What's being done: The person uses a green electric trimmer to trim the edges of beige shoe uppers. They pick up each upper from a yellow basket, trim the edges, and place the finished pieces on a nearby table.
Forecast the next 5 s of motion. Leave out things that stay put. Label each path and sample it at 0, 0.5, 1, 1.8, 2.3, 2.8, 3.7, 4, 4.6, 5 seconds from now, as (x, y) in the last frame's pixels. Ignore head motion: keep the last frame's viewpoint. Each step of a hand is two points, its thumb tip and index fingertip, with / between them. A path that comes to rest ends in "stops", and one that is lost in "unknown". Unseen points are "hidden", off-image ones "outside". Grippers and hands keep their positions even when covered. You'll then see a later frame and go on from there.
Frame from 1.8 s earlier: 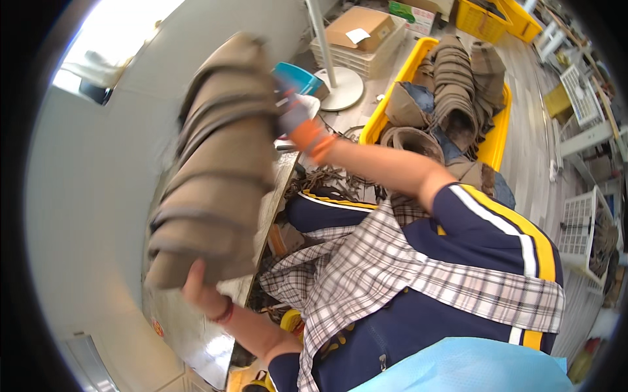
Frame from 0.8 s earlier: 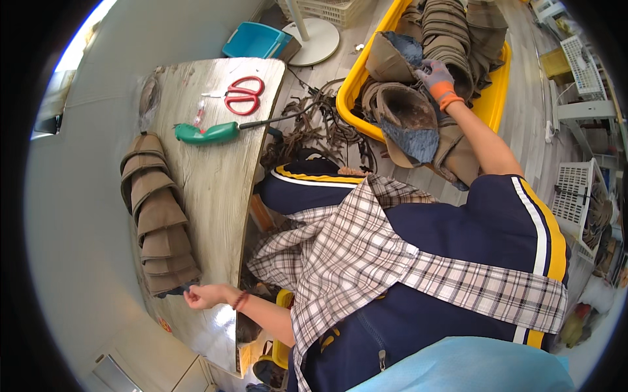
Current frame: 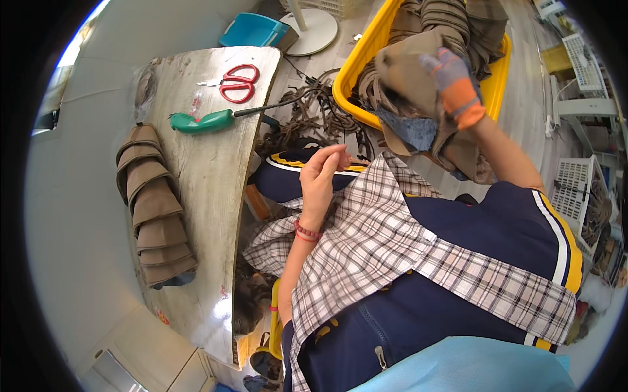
fur-lined beige shoe upper: (412, 71) (321, 145) (305, 174) (282, 216) (201, 238) (157, 214) (147, 216) (143, 224) (148, 212) (138, 209)
small bunch of beige shoe uppers: (461, 152) (461, 152) (464, 143) (292, 153) (213, 178) (144, 170) (129, 174) (125, 181) (124, 174) (122, 165)
short stack of beige shoe uppers: (452, 62) (452, 62) (452, 62) (452, 62) (452, 62) (448, 58) (449, 69) (448, 60) (165, 56) (115, 107)
left hand: (336, 155)/(339, 143) (297, 184)/(290, 164) unknown
right hand: (410, 63)/(418, 58) (464, 92)/(465, 101) (447, 123)/(445, 121) (303, 193)/(276, 170) (286, 165)/(273, 152) (467, 59)/(457, 64) (476, 72)/(459, 70) (465, 72)/(463, 68) (218, 66)/(208, 52) (146, 103)/(140, 93)

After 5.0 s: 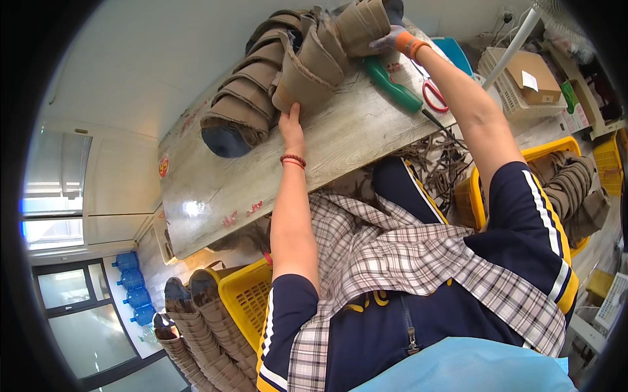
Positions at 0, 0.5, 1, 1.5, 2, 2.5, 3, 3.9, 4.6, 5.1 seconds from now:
fur-lined beige shoe upper: (299, 86) (303, 101) stops
small bunch of beige shoe uppers: (319, 54) (319, 73) stops
short stack of beige shoe uppers: (365, 24) (365, 33) (364, 40) (364, 48) stops
medium stack of beige shoe uppers: (533, 233) (533, 233) (533, 233) (533, 233) (510, 263) (507, 262) (504, 264) (518, 267) (436, 142) (334, 132)
left hand: (295, 104)/(293, 100) (353, 179)/(354, 177) (381, 201)/(382, 192) (420, 164)/(430, 148) (425, 190)/(428, 183) (422, 192)/(425, 187) (421, 193)/(424, 187) (425, 192)/(427, 186) (350, 177)/(329, 159) (302, 183)/(295, 175)
right hand: (369, 46)/(367, 35) (445, 99)/(447, 88) (400, 222)/(401, 213) (478, 189)/(476, 190) (515, 253)/(528, 241) (516, 261)/(520, 260) (512, 273)/(512, 272) (535, 252)/(536, 253) (483, 134)/(457, 118) (348, 90)/(332, 75)

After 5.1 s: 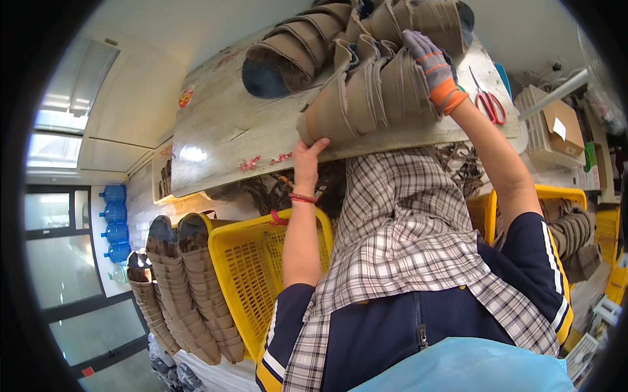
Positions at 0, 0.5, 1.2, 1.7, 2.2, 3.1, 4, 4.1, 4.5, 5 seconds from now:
beige shoe upper: (316, 122) (269, 118) (224, 173) (252, 140) (309, 126) (317, 122) (309, 88) (308, 80) (354, 84) (271, 127)
green electric trimmer: (446, 85) (450, 88) (473, 84) (494, 105) (441, 144) (417, 156) (407, 131) (412, 126) (440, 113) (466, 125)
left hand: (325, 138)/(320, 127) (269, 160)/(260, 149) (198, 203)/(198, 189) (196, 174)/(198, 152) (241, 150)/(253, 128) (252, 144)/(266, 120) (338, 147)/(332, 132) (344, 146)/(343, 133) (358, 152)/(365, 141) (223, 173)/(235, 174)
right hand: (411, 58)/(403, 35) (445, 95)/(452, 77) (476, 106)/(477, 101) (480, 131)/(480, 113) (441, 168)/(460, 139) (417, 178)/(434, 147) (405, 170)/(415, 139) (410, 164)/(418, 138) (436, 140)/(434, 134) (467, 148)/(463, 148)

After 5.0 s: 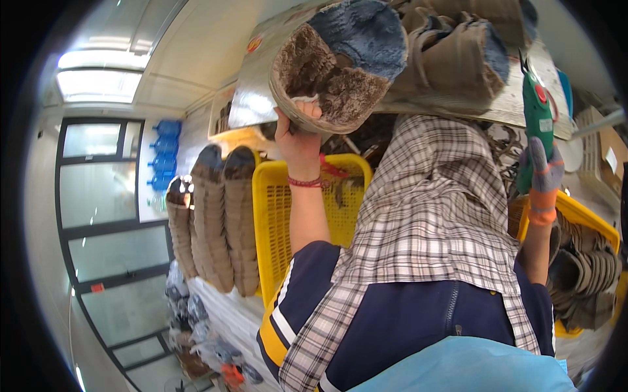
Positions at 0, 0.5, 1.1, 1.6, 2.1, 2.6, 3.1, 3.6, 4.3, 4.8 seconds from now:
beige shoe upper: (334, 69) (276, 93) (283, 64) stops
beige shoe upper: hidden hidden (394, 71) (394, 71) (394, 71) (340, 63) (302, 104) (337, 95) (344, 102) (335, 78)
green electric trimmer: (537, 113) (529, 140) (540, 146) (548, 130) (538, 117) (523, 119) (472, 120) (463, 136) (448, 138) (443, 126)
left hand: (278, 107)/(290, 110) (266, 104)/(262, 104) (367, 77)/(362, 77) (276, 83)/(268, 91) (368, 85)/(367, 80) (312, 88)/(308, 72) (238, 121)/(252, 104) (272, 108)/(284, 94) (279, 117)/(295, 95) (320, 129)/(301, 93)
right hand: (535, 139)/(530, 138) (528, 160)/(528, 156) (537, 167)/(537, 169) (538, 141)/(541, 136) (534, 128)/(534, 132) (516, 140)/(522, 132) (473, 152)/(489, 113) (467, 164)/(482, 123) (453, 167)/(466, 121) (446, 164)/(458, 116)

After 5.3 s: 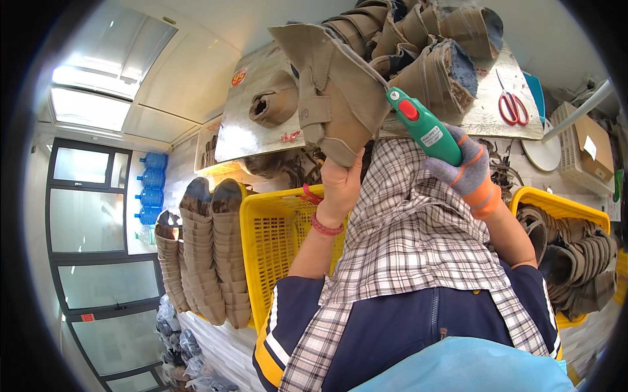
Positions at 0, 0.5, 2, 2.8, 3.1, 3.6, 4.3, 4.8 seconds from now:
beige shoe upper: (336, 93) (375, 101) (265, 76) stops
beige shoe upper: hidden hidden (372, 93) (321, 113) (333, 113) (346, 119) (334, 111) (343, 94)
green electric trimmer: (425, 127) (453, 105) (498, 144) (447, 136) (454, 143) (442, 152) (417, 146) (433, 130)
left hand: (361, 154)/(362, 141) (365, 174)/(374, 154) (358, 100)/(361, 98) (260, 119)/(274, 102) (273, 117)/(289, 101) (287, 119)/(301, 104) (307, 147)/(306, 118) (376, 154)/(377, 141)
right hand: (424, 165)/(433, 128) (453, 134)/(454, 125) (495, 166)/(495, 165) (451, 157)/(464, 122) (459, 164)/(471, 127) (448, 175)/(457, 135) (420, 182)/(426, 136) (432, 170)/(440, 132)

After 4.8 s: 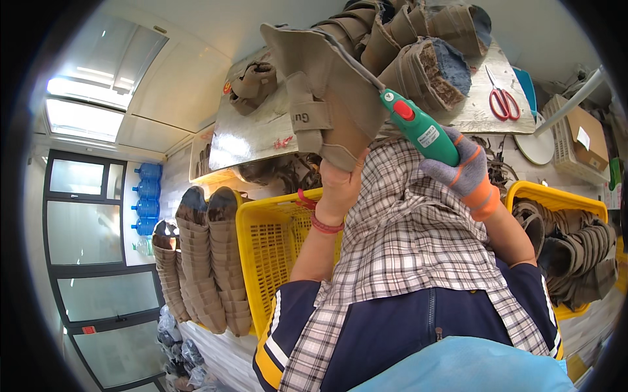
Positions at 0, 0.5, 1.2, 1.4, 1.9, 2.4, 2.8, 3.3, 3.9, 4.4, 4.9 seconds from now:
medium stack of beige shoe uppers: (429, 75) (429, 75) (429, 75) (416, 79) (395, 91) stops
beige shoe upper: (329, 96) (364, 105) (277, 122) stops
beige shoe upper: hidden hidden (388, 90) (399, 90) (375, 101) (261, 104) (299, 109) (317, 110) (318, 109) (328, 95) (345, 77)
green electric trimmer: (420, 127) (438, 109) (501, 122) (496, 122) (490, 114) (459, 121) (431, 125) (429, 139) (418, 142) (418, 132) (434, 114)
left hand: (365, 154)/(365, 142) (366, 171)/(373, 150) (354, 103)/(348, 102) (397, 97)/(399, 94) (372, 107)/(375, 102) (221, 123)/(231, 109) (243, 121)/(256, 106) (264, 112)/(282, 98) (261, 125)/(275, 104) (325, 141)/(317, 114) (376, 141)/(375, 129)
right hand: (421, 167)/(427, 129) (440, 137)/(442, 128) (497, 143)/(496, 144) (494, 145)/(494, 146) (486, 135)/(490, 127) (456, 148)/(467, 119) (438, 148)/(449, 110) (438, 161)/(444, 121) (423, 168)/(434, 126) (418, 170)/(427, 124) (430, 154)/(441, 120)

